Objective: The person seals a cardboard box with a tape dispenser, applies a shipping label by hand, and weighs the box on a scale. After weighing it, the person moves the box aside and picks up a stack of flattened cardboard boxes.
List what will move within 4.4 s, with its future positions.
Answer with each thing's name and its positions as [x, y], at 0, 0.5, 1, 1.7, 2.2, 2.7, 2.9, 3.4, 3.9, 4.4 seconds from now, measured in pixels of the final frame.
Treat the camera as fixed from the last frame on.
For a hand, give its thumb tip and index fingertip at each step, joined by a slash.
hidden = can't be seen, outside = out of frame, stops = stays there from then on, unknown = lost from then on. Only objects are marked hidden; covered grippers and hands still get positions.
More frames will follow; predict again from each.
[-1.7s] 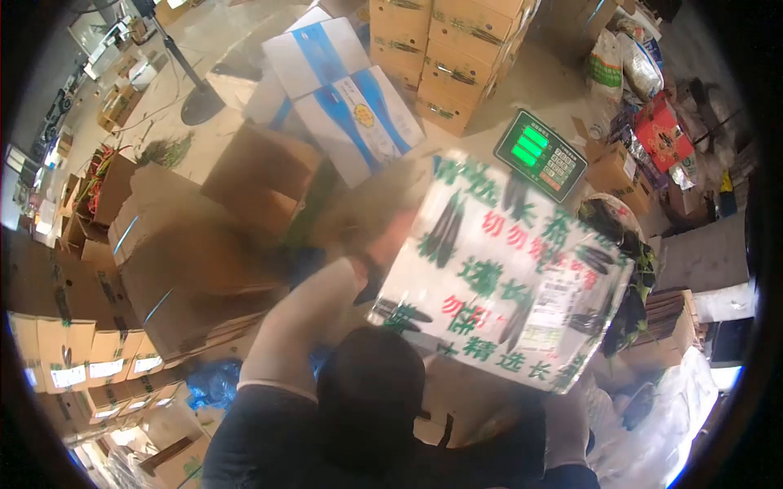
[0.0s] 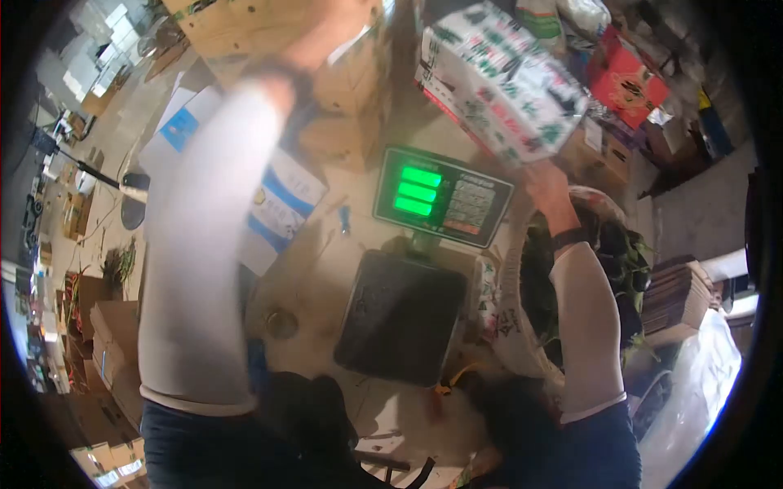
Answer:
white carton with green and red print: [502, 83] [462, 81] stops
left hand: [401, 6]/[385, 8] [279, 365]/[286, 359] [231, 472]/[248, 458] outside [223, 459]/[230, 453] [223, 474]/[234, 468] outside/[224, 479] outside/[228, 488] [233, 441]/[239, 435] [232, 419]/[237, 408]
right hand: [531, 174]/[532, 159] [510, 340]/[505, 345] outside/[381, 484] outside outside/[227, 483] [237, 488]/[227, 487] [235, 482]/[235, 481] outside outside/[371, 484] outside/[375, 479]

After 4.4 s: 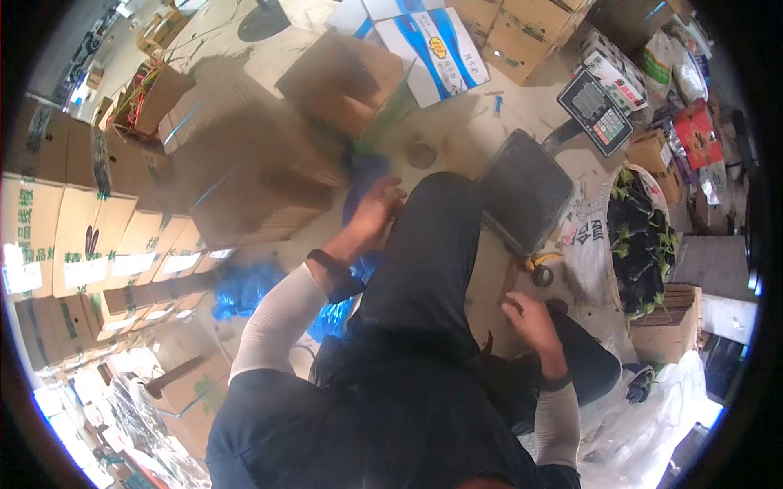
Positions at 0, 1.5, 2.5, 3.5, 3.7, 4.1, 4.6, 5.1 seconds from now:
left hand: [394, 190]/[399, 183] [406, 84]/[413, 74] [344, 43]/[341, 31] [281, 132]/[276, 108] [287, 121]/[276, 99] [291, 122]/[291, 104] [281, 124]/[289, 113] [281, 131]/[287, 111]
right hand: [508, 306]/[511, 296] [509, 285]/[513, 283] [517, 296]/[520, 289] [518, 324]/[522, 313] [519, 325]/[524, 310] [528, 317]/[534, 308] [512, 330]/[520, 323] [511, 334]/[515, 330]

